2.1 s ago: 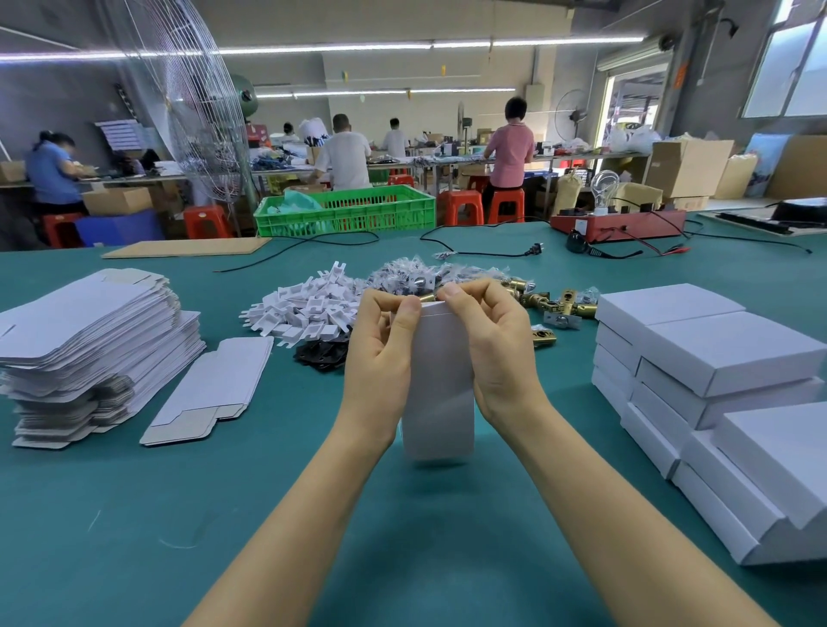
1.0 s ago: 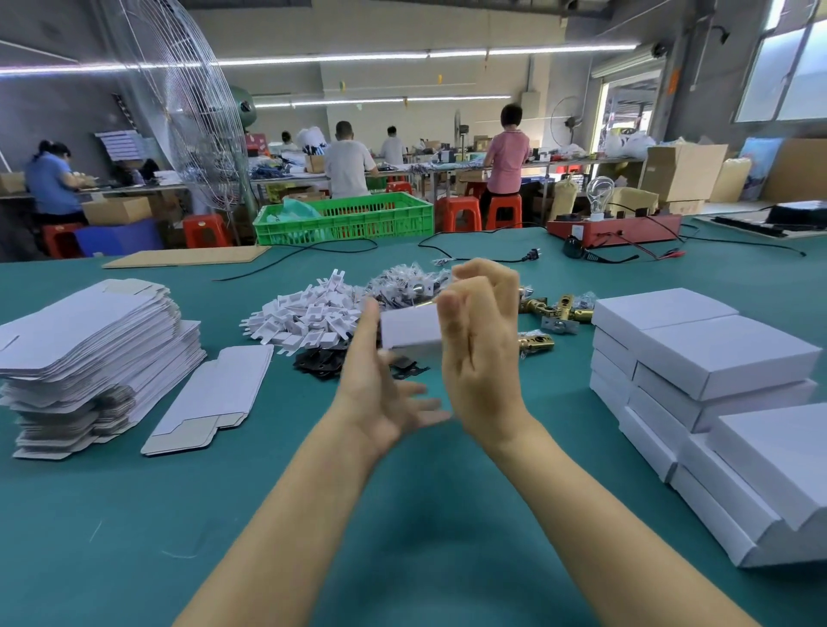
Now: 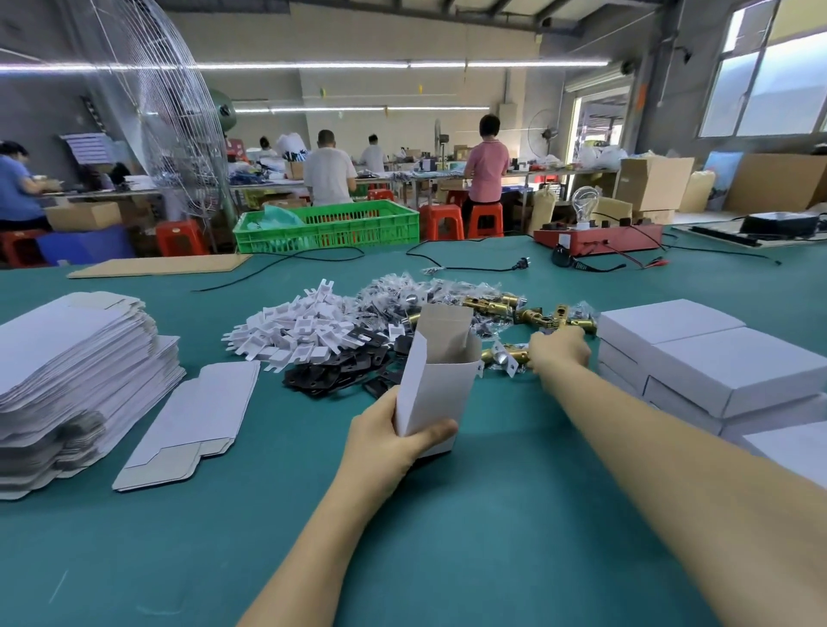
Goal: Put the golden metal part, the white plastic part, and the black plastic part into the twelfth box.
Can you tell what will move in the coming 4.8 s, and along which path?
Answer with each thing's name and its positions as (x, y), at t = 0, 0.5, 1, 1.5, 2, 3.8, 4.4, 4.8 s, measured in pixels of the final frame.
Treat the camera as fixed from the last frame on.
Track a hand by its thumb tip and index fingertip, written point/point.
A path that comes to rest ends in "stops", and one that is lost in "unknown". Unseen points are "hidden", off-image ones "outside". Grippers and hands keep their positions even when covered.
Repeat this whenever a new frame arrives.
white cardboard box: (435, 384) (444, 384) (428, 384) (440, 384) (435, 385) hidden hidden (410, 405)
golden metal latch: (532, 362) (526, 362) (515, 314) (485, 297) (455, 336) hidden hidden hidden
white plastic part: hidden hidden hidden hidden hidden hidden (268, 358) (320, 265)
left hand: (456, 425)/(439, 391) (460, 428)/(447, 385) (440, 413)/(434, 393) (443, 436)/(436, 398) (444, 430)/(435, 397) unknown
right hand: (543, 340)/(559, 337) (526, 347)/(547, 347) (536, 282)/(549, 273) (508, 264)/(514, 263) (455, 298)/(466, 284) (289, 370)/(294, 341) (264, 365)/(271, 350) (334, 271)/(339, 270)

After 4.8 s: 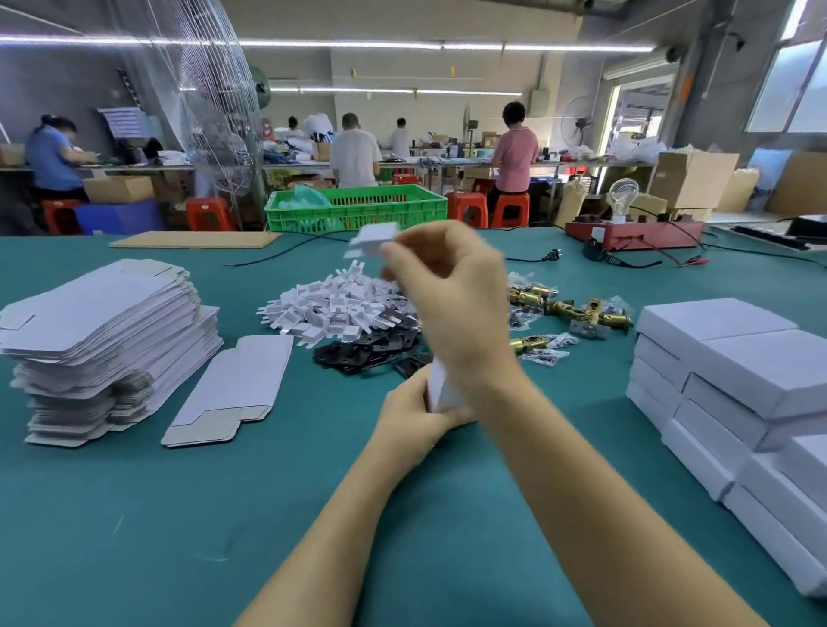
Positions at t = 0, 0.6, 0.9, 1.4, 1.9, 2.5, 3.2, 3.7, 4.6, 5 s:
white cardboard box: (442, 385) (477, 371) (468, 369) (464, 369) (375, 337) (381, 337) (389, 337) (474, 365) (472, 375) (470, 374)
white plastic part: (373, 239) (558, 307) (494, 331) hidden hidden hidden hidden hidden hidden hidden
black plastic part: hidden hidden hidden hidden hidden (435, 352) (508, 325) (553, 313) (485, 329) (480, 347)
left hand: (454, 415)/(458, 407) (478, 419)/(474, 388) (478, 415)/(474, 381) (476, 413)/(468, 383) (410, 361)/(395, 352) (411, 366)/(397, 359) (423, 366)/(407, 354) (486, 415)/(478, 390) stops
right hand: (386, 246)/(391, 246) (565, 296)/(570, 290) (507, 316)/(500, 317) (496, 320)/(475, 311) (538, 309)/(541, 318) (445, 349)/(432, 328) (513, 325)/(501, 311) (537, 303)/(528, 305) (487, 314)/(480, 313) (483, 319)/(465, 316)

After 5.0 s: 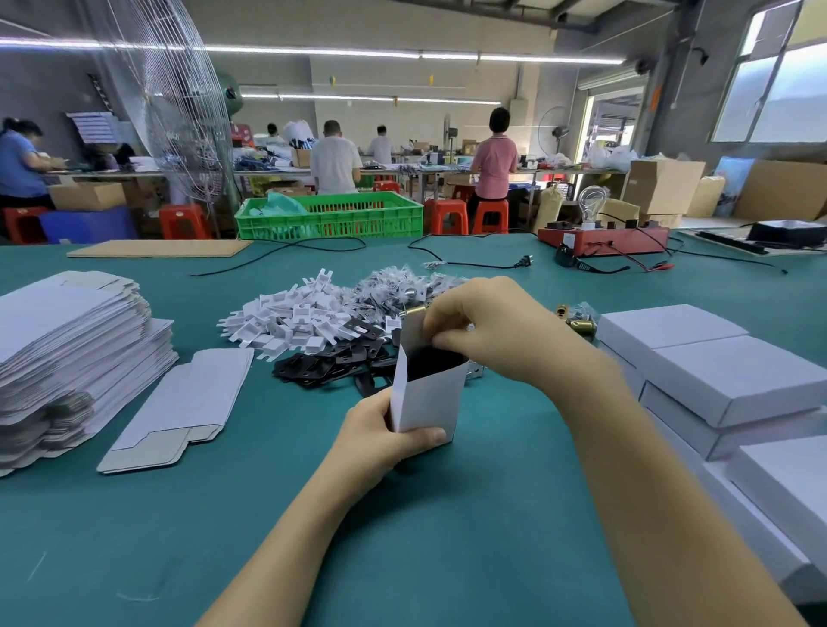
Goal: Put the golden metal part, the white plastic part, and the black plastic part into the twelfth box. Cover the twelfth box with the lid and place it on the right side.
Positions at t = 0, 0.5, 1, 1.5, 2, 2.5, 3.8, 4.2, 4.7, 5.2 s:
white cardboard box: (428, 388) (393, 370) (368, 363) (381, 364) (382, 363) (396, 367) (411, 382) (443, 398) stops
small clear bag of screws: hidden hidden hidden hidden (470, 338) (493, 313) (401, 343) (460, 364) (448, 370) hidden
left hand: (446, 435)/(437, 405) (428, 410)/(411, 388) (395, 394)/(383, 384) (402, 398)/(392, 383) (403, 396)/(391, 384) (421, 408)/(407, 386) (438, 415)/(421, 376) (458, 421)/(450, 366) (425, 354)/(454, 357) (417, 357)/(435, 335)
right hand: (437, 332)/(418, 329) (509, 281)/(505, 292) (504, 328)/(497, 333) (471, 325)/(472, 324) (478, 341)/(482, 352) (505, 294)/(501, 301) (462, 281)/(457, 311) (476, 352)/(429, 366) (477, 347)/(426, 354) (461, 349)/(433, 349)

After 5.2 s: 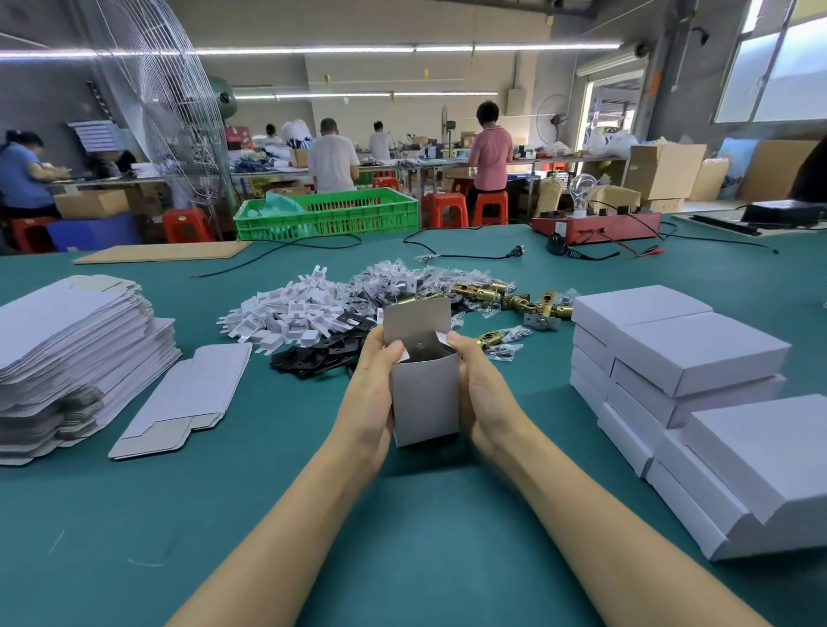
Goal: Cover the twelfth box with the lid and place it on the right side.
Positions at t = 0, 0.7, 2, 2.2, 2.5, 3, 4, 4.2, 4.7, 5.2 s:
white cardboard box: (424, 384) (424, 386) (423, 389) (421, 389) (420, 392) (420, 394) (423, 394) (411, 399) (721, 317) (766, 405)
left hand: (399, 343)/(415, 321) (392, 333)/(417, 328) (394, 338)/(410, 326) (397, 338)/(413, 333) (399, 344)/(413, 338) (398, 348)/(409, 347) (412, 377)/(409, 364) (394, 375)/(404, 379) (395, 372)/(416, 396) (400, 377)/(415, 396)
right hand: (440, 334)/(415, 335) (444, 335)/(434, 325) (439, 334)/(426, 333) (440, 333)/(425, 330) (441, 337)/(429, 333) (439, 338)/(433, 336) (405, 371)/(437, 330) (395, 443)/(406, 361) (687, 354)/(693, 269) (699, 417)/(761, 358)

